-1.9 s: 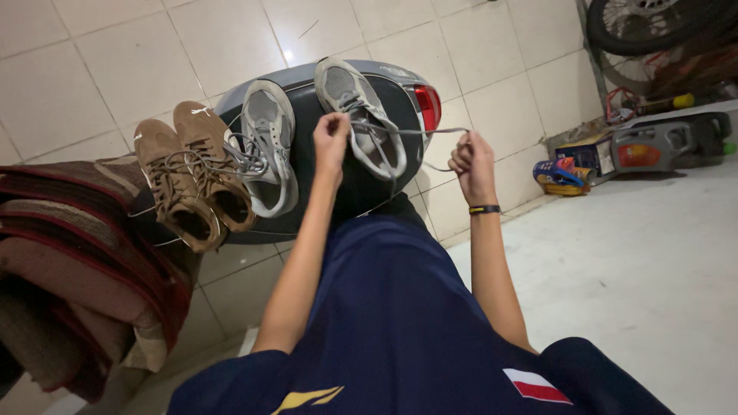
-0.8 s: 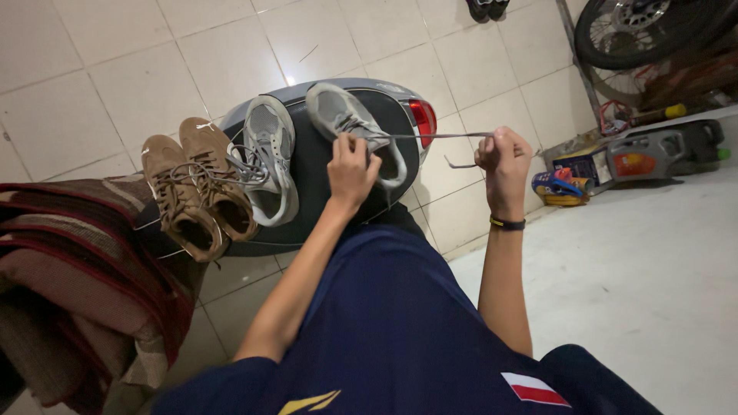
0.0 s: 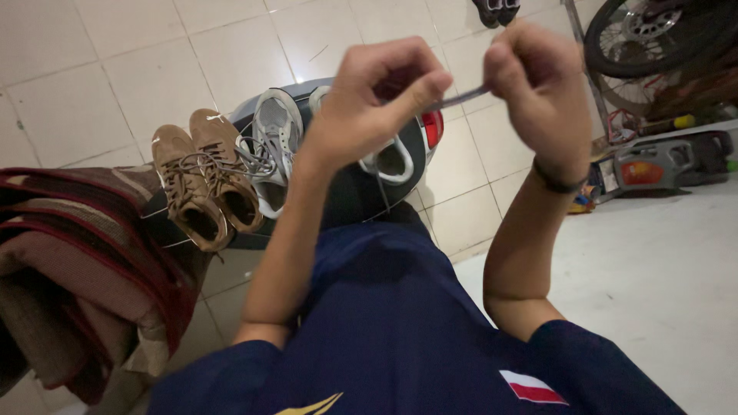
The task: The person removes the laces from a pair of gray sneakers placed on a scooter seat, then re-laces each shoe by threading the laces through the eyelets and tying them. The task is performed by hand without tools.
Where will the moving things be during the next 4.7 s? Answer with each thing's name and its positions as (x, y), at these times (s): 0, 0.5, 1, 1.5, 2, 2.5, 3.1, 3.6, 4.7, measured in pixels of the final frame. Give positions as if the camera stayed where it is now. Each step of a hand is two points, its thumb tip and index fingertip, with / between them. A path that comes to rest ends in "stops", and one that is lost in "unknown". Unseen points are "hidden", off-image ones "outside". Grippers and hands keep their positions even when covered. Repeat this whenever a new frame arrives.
gray mesh sneaker: (371, 148) (371, 148) (371, 148) (371, 111) (385, 105) (383, 105) (383, 111) (386, 110) (367, 119)
gray shoelace: (461, 98) (412, 26) (441, 31) (435, 99) (405, 137) (400, 101) (397, 108) (405, 101) (373, 124)
left hand: (454, 83)/(448, 91) (399, 23)/(404, 13) (411, 57)/(409, 56) (366, 132)/(358, 127) (388, 118)/(380, 116) (405, 114)/(398, 110) (404, 115)/(397, 113) (415, 134)/(412, 137) (390, 174)/(375, 169)
right hand: (492, 49)/(496, 81) (433, 51)/(425, 63) outside/(540, 5) (581, 9)/(568, 15) (492, 62)/(489, 54) (408, 100)/(407, 99) (402, 108)/(402, 90) (407, 105)/(412, 105) (394, 147)/(401, 146)

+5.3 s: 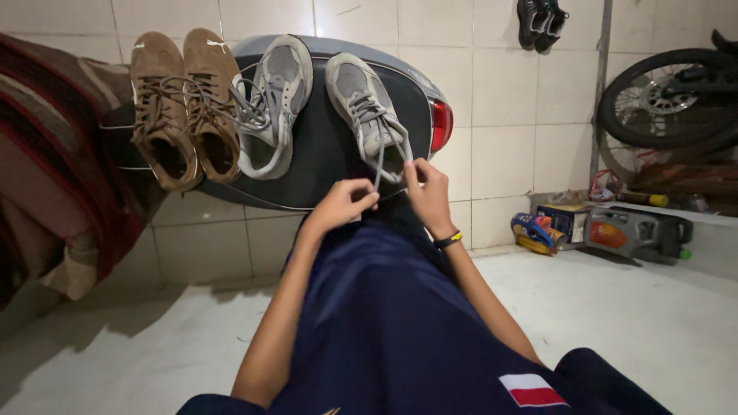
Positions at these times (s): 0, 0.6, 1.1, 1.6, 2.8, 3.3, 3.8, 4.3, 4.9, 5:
gray mesh sneaker: (367, 115) (367, 115) (367, 115) (367, 115) (343, 97) (351, 104) stops
gray shoelace: (379, 138) (326, 146) (314, 123) (289, 123) (335, 111) (354, 105) (436, 97) (444, 102) (446, 107) (449, 107)
left hand: (377, 194)/(373, 202) (275, 176)/(291, 182) (242, 134)/(243, 124) (266, 114)/(263, 102) (332, 120)/(332, 120) (342, 129)/(323, 107) (342, 122)/(320, 108) (338, 108)/(334, 111) (342, 108)/(335, 107) (343, 108)/(333, 103)
right hand: (406, 163)/(405, 174) (307, 218)/(299, 197) (297, 178)/(296, 153) (309, 147)/(307, 142) (342, 125)/(342, 115) (376, 106)/(375, 105) (660, 66)/(647, 73) (631, 81)/(615, 97) (621, 97)/(611, 111) (642, 98)/(630, 119)

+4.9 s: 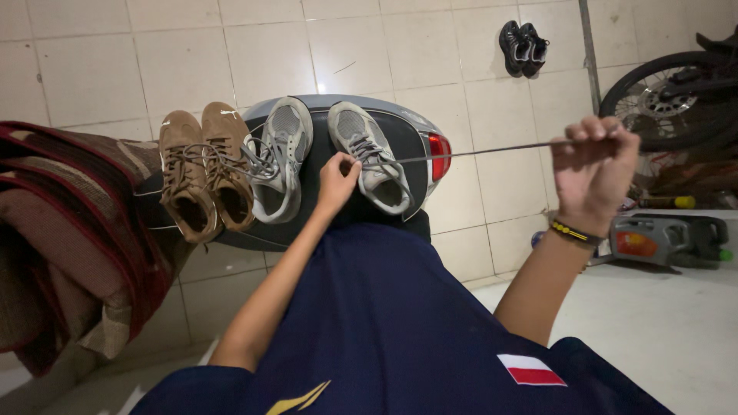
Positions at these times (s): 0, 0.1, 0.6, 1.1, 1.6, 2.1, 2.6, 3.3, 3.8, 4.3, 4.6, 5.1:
gray mesh sneaker: (368, 156) (369, 157) (371, 160) (373, 161) (370, 160) (369, 159) (370, 158) (369, 158) (378, 187) (370, 157) stops
gray shoelace: (455, 154) (458, 154) (456, 157) (458, 160) (457, 161) (449, 161) (440, 168) (463, 150) (519, 78) (355, 123) (380, 157) (367, 154)
left hand: (359, 164)/(353, 163) (361, 164)/(351, 161) (363, 167)/(362, 161) (365, 173)/(371, 160) (361, 168)/(362, 162) (352, 159)/(351, 159) (355, 167)/(351, 164) (365, 166)/(353, 163) (499, 96)/(502, 94) (364, 105)/(369, 91) (374, 154)/(370, 150) (363, 171)/(359, 166)
right hand: (613, 128)/(607, 141) (633, 127)/(627, 146) (624, 121)/(610, 139) (618, 127)/(604, 146) (618, 129)/(603, 148) (587, 131)/(578, 143) (572, 130)/(563, 144) (654, 128)/(645, 137) (558, 60)/(528, 73) (378, 188)/(377, 189) (385, 171)/(379, 169) (388, 170)/(382, 171)

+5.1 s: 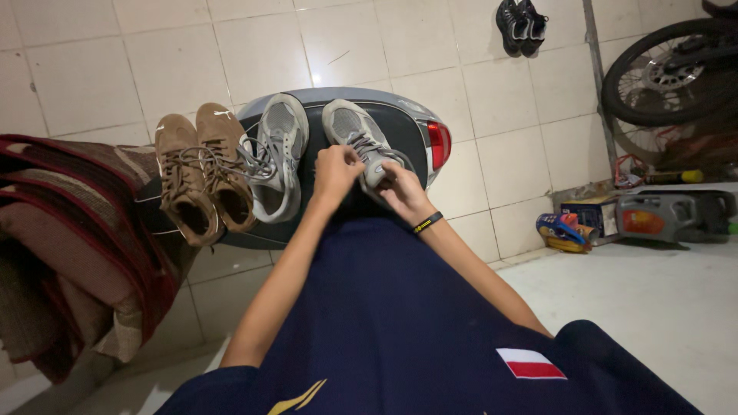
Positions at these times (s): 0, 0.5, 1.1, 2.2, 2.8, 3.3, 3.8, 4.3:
gray mesh sneaker: (364, 148) (360, 150) (364, 152) (384, 157) (380, 158) (382, 162) stops
gray shoelace: (364, 148) (360, 149) (365, 148) (398, 152) (407, 148) (450, 112) (399, 156) (384, 154)
left hand: (361, 165)/(356, 160) (363, 161)/(360, 158) (369, 161)/(367, 158) (407, 192)/(381, 159) (386, 185)/(382, 168) stops
right hand: (386, 163)/(381, 164) (379, 170)/(382, 185) (380, 154)/(382, 152) (468, 116)/(468, 103) (444, 104)/(439, 116) outside (402, 140)/(401, 138) (399, 158)/(395, 156)

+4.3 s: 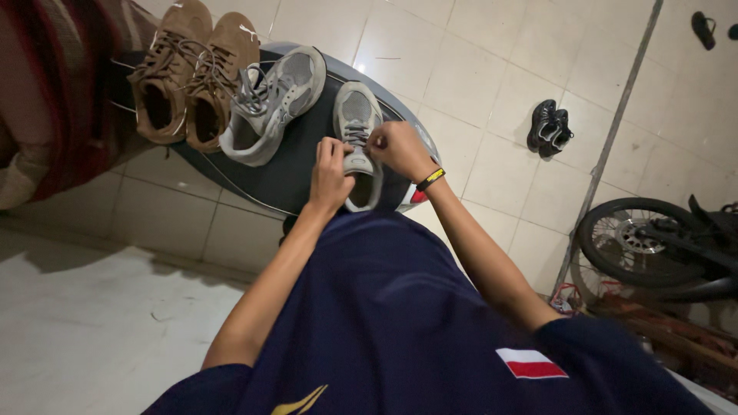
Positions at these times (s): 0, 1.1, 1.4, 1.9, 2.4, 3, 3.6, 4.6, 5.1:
gray shoelace: (361, 137) (352, 128) (320, 123) (313, 143) (349, 131) (344, 137) (363, 152) (383, 149) (386, 154)
left hand: (345, 172)/(348, 149) (345, 132)/(346, 133) (227, 95)/(224, 96) (225, 140)/(218, 148) (341, 140)/(329, 144) (294, 159)/(287, 169) (240, 200)/(235, 210) (386, 167)/(381, 160) (385, 166)/(382, 164)
right hand: (372, 149)/(369, 145) (360, 138)/(369, 127) (377, 148)/(386, 139) (375, 145)/(381, 149) (370, 144)/(379, 150) (436, 123)/(431, 143) (592, 126)/(579, 133) (397, 153)/(400, 153) (397, 166)/(401, 158)

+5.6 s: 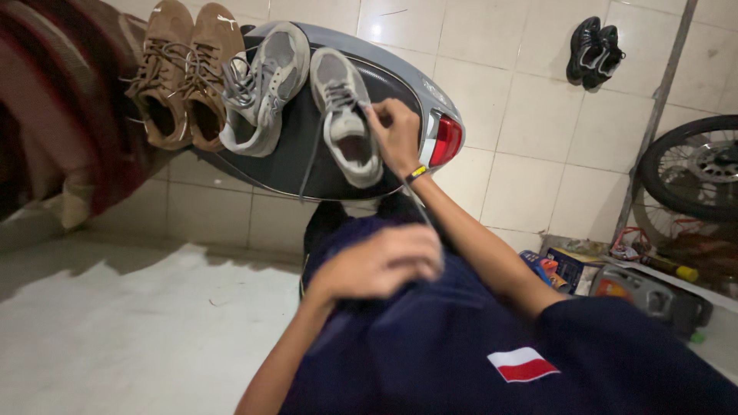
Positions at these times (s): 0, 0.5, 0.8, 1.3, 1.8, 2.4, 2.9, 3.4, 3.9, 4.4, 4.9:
gray mesh sneaker: (345, 116) (345, 97) (341, 98) (348, 92) (348, 92) (348, 92) (338, 83) stops
gray shoelace: (348, 108) (339, 104) (332, 91) (293, 85) (273, 85) (270, 87) (288, 83) (294, 81) (299, 79) (305, 68) (315, 81)
left hand: (421, 276)/(422, 273) (318, 205)/(330, 202) (312, 111)/(311, 103) (263, 92)/(273, 104) (203, 65)/(214, 76) (232, 91)/(221, 61) (277, 94)/(278, 90) (288, 96)/(287, 93) (292, 92)/(289, 87) (298, 89)/(296, 87) (296, 91)/(274, 66)
right hand: (368, 110)/(376, 112) (361, 106)/(365, 107) (349, 103)/(354, 100) (283, 145)/(286, 157) (274, 125)/(279, 123) (278, 119)/(282, 116) (297, 101)/(308, 96) (300, 97)/(306, 91) (302, 96)/(306, 90) (305, 96)/(308, 92) (363, 99)/(358, 102)

